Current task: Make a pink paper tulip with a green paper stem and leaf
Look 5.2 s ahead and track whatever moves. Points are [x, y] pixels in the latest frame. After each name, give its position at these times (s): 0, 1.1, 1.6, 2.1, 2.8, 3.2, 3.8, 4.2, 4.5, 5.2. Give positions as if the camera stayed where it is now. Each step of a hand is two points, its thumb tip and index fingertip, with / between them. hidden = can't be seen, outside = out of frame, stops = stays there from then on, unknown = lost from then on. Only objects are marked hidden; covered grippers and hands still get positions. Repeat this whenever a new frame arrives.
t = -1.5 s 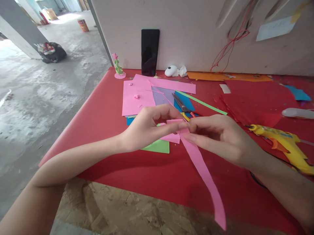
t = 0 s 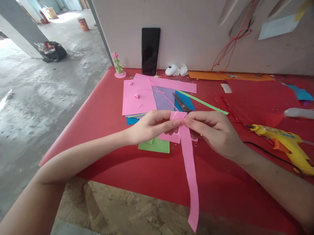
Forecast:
long pink paper strip: [190, 163] [172, 106] [171, 106] [174, 105] [198, 101] [204, 117] [222, 97] [221, 90] [224, 93] [184, 101]
left hand: [188, 121]/[174, 132] [187, 114]/[176, 114] [186, 114]/[173, 117] [183, 113]/[178, 118] [184, 120]/[199, 110] [189, 125]/[188, 125] [193, 123]/[177, 128] [191, 124]/[173, 137] [189, 119]/[169, 136] [185, 123]/[158, 128]
right hand: [180, 119]/[190, 137] [186, 114]/[186, 132] [172, 127]/[183, 139] [176, 126]/[193, 146] [186, 120]/[205, 141] [181, 125]/[193, 146] [185, 121]/[188, 133] [182, 119]/[186, 132] [181, 121]/[190, 136] [181, 124]/[189, 134]

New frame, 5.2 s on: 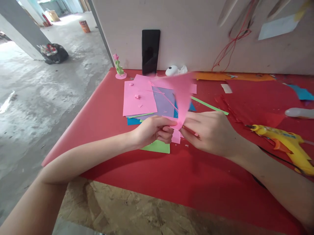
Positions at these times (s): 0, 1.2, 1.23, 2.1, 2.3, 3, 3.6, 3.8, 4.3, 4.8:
long pink paper strip: [184, 101] [157, 94] [157, 94] [153, 104] [154, 103] [154, 104] [151, 98] [169, 92] [158, 90] [153, 85]
left hand: [185, 123]/[159, 128] [185, 112]/[174, 123] [185, 112]/[174, 123] [182, 112]/[181, 120] [185, 112]/[181, 122] [186, 115]/[191, 119] [187, 120]/[187, 126] [181, 108]/[182, 123] [188, 117]/[185, 121] [185, 119]/[185, 119]
right hand: [181, 124]/[189, 134] [184, 125]/[193, 131] [184, 125]/[193, 129] [188, 119]/[187, 113] [187, 124]/[182, 117] [187, 128]/[193, 125] [187, 124]/[199, 140] [187, 118]/[196, 135] [187, 121]/[200, 137] [187, 121]/[196, 138]

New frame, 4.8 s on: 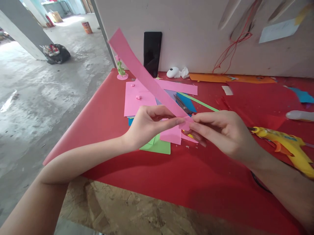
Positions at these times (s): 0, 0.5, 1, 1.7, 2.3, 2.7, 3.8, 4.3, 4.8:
long pink paper strip: [155, 87] [185, 166] [207, 151] [192, 79] [224, 138] [186, 105] [169, 112] [174, 121] [193, 142]
left hand: [186, 121]/[186, 120] [179, 120]/[186, 117] [179, 122]/[185, 119] [184, 118]/[183, 127] [182, 120]/[186, 116] [183, 124]/[187, 124] [188, 122]/[184, 127] [182, 121]/[188, 121] [177, 120]/[189, 120]
right hand: [188, 122]/[197, 139] [184, 121]/[192, 136] [183, 116]/[195, 128] [181, 120]/[190, 135] [183, 118]/[187, 133] [185, 114]/[182, 130] [186, 124]/[199, 141] [187, 121]/[189, 140] [188, 116]/[194, 134]

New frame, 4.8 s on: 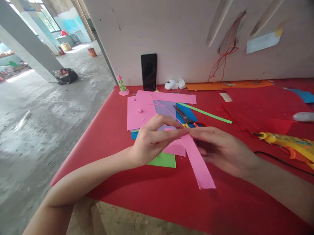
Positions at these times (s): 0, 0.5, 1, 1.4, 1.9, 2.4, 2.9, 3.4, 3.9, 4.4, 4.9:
long pink paper strip: [195, 157] [188, 120] [190, 122] [205, 145] [206, 142] [199, 136] [185, 131] [194, 143] [189, 136] [190, 137] [192, 143]
left hand: [177, 134]/[189, 134] [188, 139]/[184, 147] [186, 139]/[189, 140] [186, 143]/[192, 135] [187, 144]/[192, 135] [187, 143]/[200, 140] [187, 138]/[191, 144] [189, 152]/[188, 139] [188, 140]/[180, 145] [191, 140]/[193, 141] [193, 148]/[195, 144]
right hand: [187, 131]/[195, 148] [188, 135]/[197, 153] [186, 133]/[190, 152] [197, 136]/[189, 148] [198, 137]/[188, 150] [192, 134]/[192, 155] [187, 136]/[196, 155] [192, 139]/[195, 156] [186, 135]/[192, 159] [190, 140]/[196, 154] [188, 144]/[196, 160]

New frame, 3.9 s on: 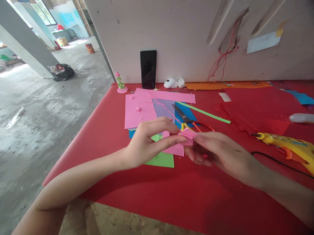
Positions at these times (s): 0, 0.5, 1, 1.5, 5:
long pink paper strip: [189, 136] [190, 136] [192, 143] [193, 166] [194, 149]
left hand: [188, 140]/[180, 144] [191, 140]/[194, 141] [193, 148]/[195, 144] [183, 156]/[180, 167] [193, 146]/[182, 161]
right hand: [186, 135]/[192, 159] [190, 140]/[195, 154] [188, 143]/[196, 160] [189, 157]/[198, 172] unknown

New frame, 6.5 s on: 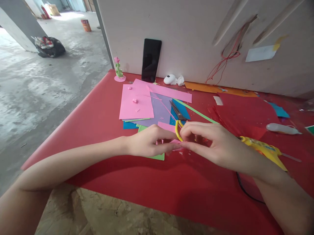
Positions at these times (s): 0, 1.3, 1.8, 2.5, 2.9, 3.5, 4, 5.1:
long pink paper strip: [176, 142] [166, 95] [162, 91] [164, 100] [164, 102] [166, 104] [175, 107] [170, 101]
scissors with yellow and red handles: [180, 116] [198, 102] [202, 116] [191, 128] [190, 129] [189, 130] [198, 135] [197, 127]
left hand: [180, 146]/[176, 154] [166, 99]/[164, 121] [167, 93]/[161, 113] [180, 104]/[160, 123] [179, 102]/[156, 127] [175, 105]/[158, 127] [182, 111]/[166, 135] [181, 105]/[154, 131]
right hand: [179, 141]/[189, 148] [190, 132]/[185, 110] [185, 130]/[185, 122] [191, 144]/[182, 124] [187, 143]/[180, 126] [182, 138]/[177, 130] [189, 143]/[185, 124] [198, 136]/[190, 124]

